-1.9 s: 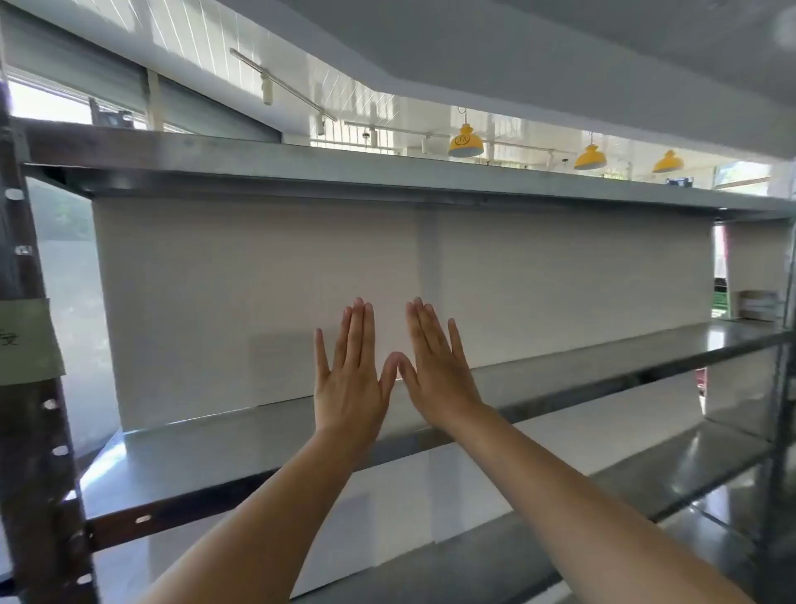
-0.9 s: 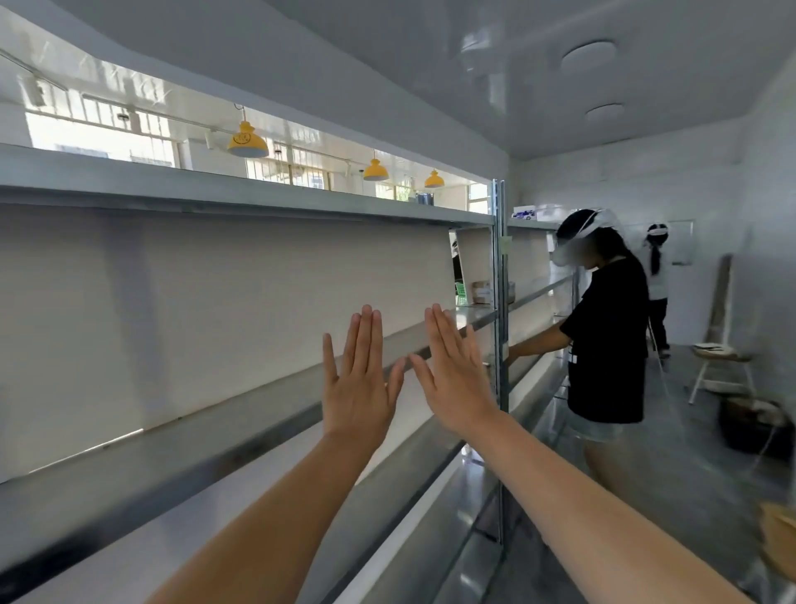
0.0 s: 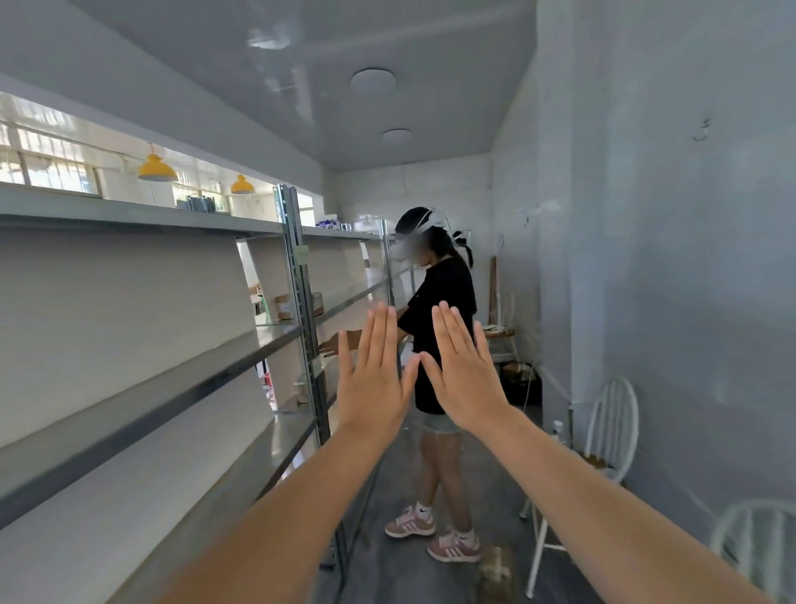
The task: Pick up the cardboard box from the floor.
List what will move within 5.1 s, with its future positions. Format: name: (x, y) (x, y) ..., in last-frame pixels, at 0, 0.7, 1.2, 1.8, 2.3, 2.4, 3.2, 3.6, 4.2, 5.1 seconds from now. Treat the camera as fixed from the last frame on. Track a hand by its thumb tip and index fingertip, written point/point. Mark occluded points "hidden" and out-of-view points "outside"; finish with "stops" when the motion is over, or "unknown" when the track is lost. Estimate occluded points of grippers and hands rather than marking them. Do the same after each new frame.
left hand: (413, 355)/(385, 313) (469, 370)/(444, 333) (470, 357)/(447, 323) (432, 352)/(418, 322) (436, 356)/(422, 327) (439, 354)/(424, 327) (481, 343)/(465, 321) (505, 344)/(487, 325) (495, 339)/(479, 322) (464, 333)/(454, 315)
right hand: (424, 350)/(440, 308) (483, 363)/(495, 324) (481, 357)/(493, 320) (442, 355)/(453, 323) (445, 362)/(456, 331) (448, 360)/(458, 330) (489, 342)/(496, 316) (510, 344)/(516, 321) (499, 342)/(506, 320) (469, 332)/(477, 313)

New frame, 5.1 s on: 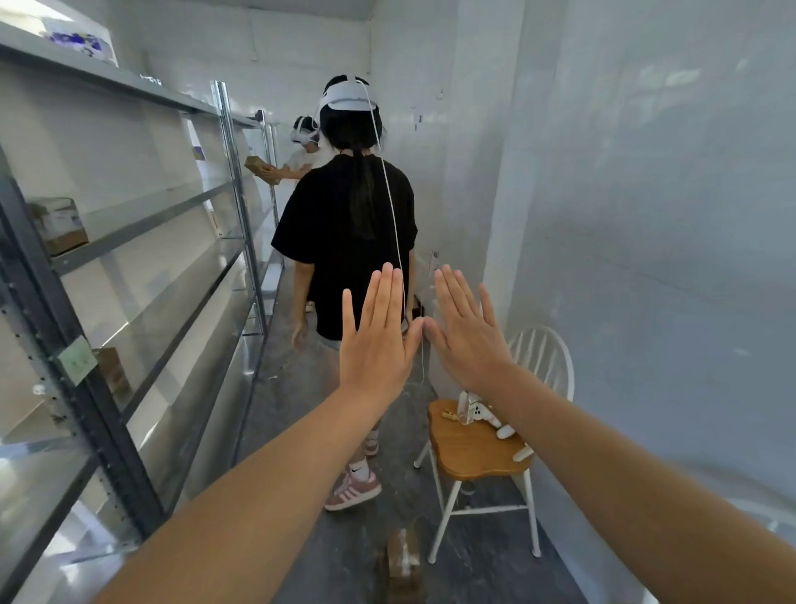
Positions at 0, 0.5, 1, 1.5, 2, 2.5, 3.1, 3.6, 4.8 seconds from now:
left hand: (418, 318)/(390, 275) (397, 334)/(374, 294) (394, 320)/(373, 286) (418, 305)/(396, 276) (425, 305)/(405, 277) (412, 300)/(393, 277) (377, 321)/(364, 303) (374, 398)/(364, 391) (383, 558)/(396, 562)
right hand: (427, 315)/(441, 271) (406, 333)/(418, 297) (408, 320)/(417, 286) (431, 299)/(436, 270) (435, 303)/(438, 277) (418, 296)/(423, 273) (382, 318)/(388, 301) (380, 397)/(384, 385) (405, 519)/(406, 521)

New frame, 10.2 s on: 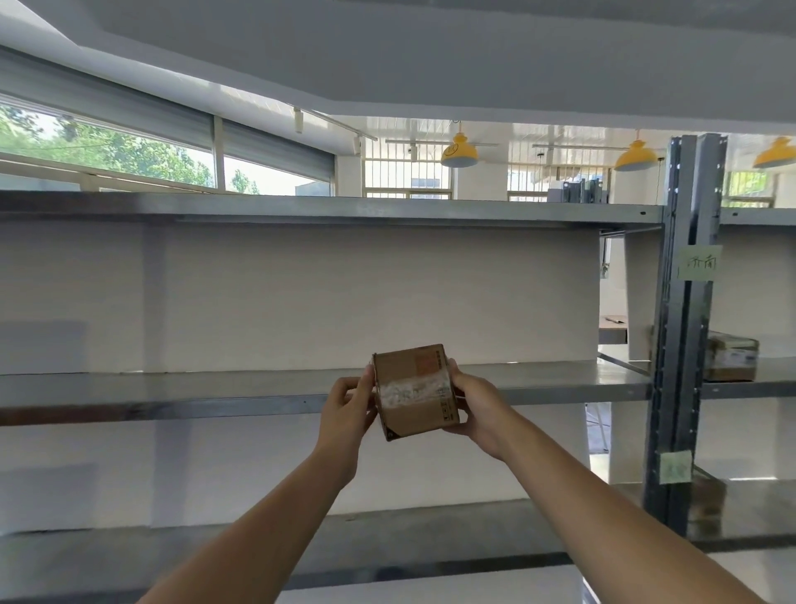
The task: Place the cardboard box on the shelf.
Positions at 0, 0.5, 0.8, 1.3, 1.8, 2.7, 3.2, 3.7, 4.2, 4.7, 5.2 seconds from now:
small taped cardboard box with green note: (414, 391) (407, 380) (391, 371) (369, 369) (369, 368) (379, 365) (371, 361) (320, 366) (190, 421) outside outside
left hand: (370, 367)/(376, 386) (366, 372)/(376, 376) (353, 366)/(363, 376) (322, 374)/(317, 368) (301, 366)/(328, 368) (321, 367)/(327, 357) (312, 366)/(320, 352) (258, 364)/(272, 356) (94, 435)/(125, 425) outside outside
right hand: (444, 362)/(425, 375) (445, 391)/(431, 364) (422, 386)/(419, 358) (409, 370)/(419, 348) (398, 374)/(415, 346) (423, 379)/(421, 358) (424, 352)/(406, 343) (367, 359)/(353, 347) (251, 405)/(233, 392) (92, 435)/(59, 416) outside

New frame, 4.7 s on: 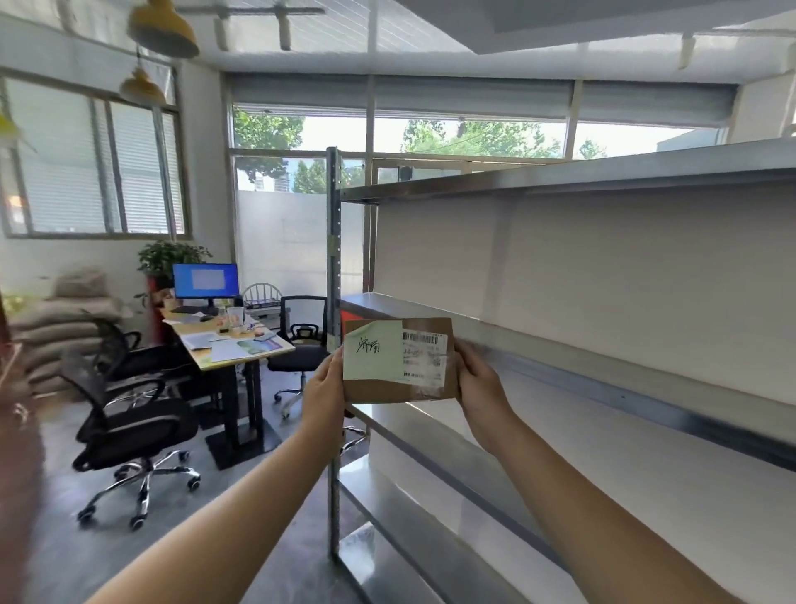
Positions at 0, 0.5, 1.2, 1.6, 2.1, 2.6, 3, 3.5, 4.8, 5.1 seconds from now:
small taped cardboard box with green note: (399, 360) (278, 338) (202, 339) (210, 322) (228, 302) (224, 317) (201, 304) (196, 299) (268, 306) (278, 312)
left hand: (342, 353)/(356, 351) (224, 334)/(240, 334) (149, 339)/(163, 338) (162, 318)/(174, 318) (189, 300)/(197, 298) (189, 314)/(195, 313) (167, 299)/(173, 302) (165, 294)/(173, 295) (247, 298)/(254, 304) (259, 305)/(265, 309)
right hand: (452, 355)/(438, 335) (325, 328)/(315, 317) (247, 331)/(234, 320) (250, 316)/(239, 307) (263, 299)/(254, 291) (255, 314)/(247, 307) (232, 302)/(223, 294) (224, 297)/(219, 291) (290, 304)/(284, 300) (299, 309)/(296, 307)

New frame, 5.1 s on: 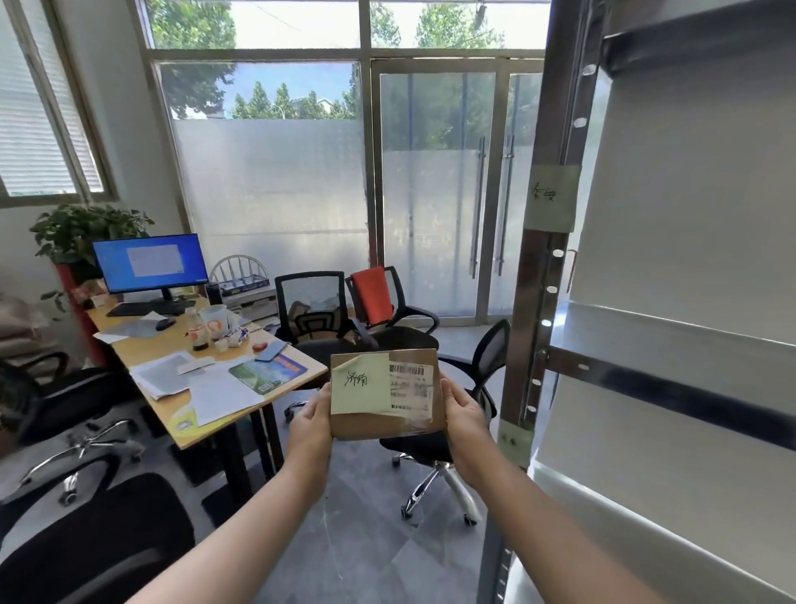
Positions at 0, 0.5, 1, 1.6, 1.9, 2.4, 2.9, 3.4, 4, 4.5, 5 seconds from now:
small taped cardboard box with green note: (386, 394) (402, 386) (399, 399) (466, 481) (485, 499) (514, 515) (531, 520) (598, 547) (634, 547) stops
left hand: (331, 384)/(343, 383) (357, 380)/(373, 378) (366, 379)/(380, 387) (433, 441)/(448, 450) (452, 456)/(466, 468) (476, 471)/(492, 480) (490, 477)/(500, 480) (546, 503)/(547, 512) (579, 515)/(584, 517) (578, 517)/(587, 520) (577, 503)/(578, 494)
right hand: (441, 380)/(425, 372) (455, 382)/(441, 376) (452, 400)/(443, 392) (530, 502)/(515, 483) (555, 523)/(538, 501) (581, 546)/(569, 513) (598, 546)/(586, 516) (670, 569)/(659, 553) (702, 564)/(690, 558) (696, 563)/(685, 561) (707, 556)/(697, 549)

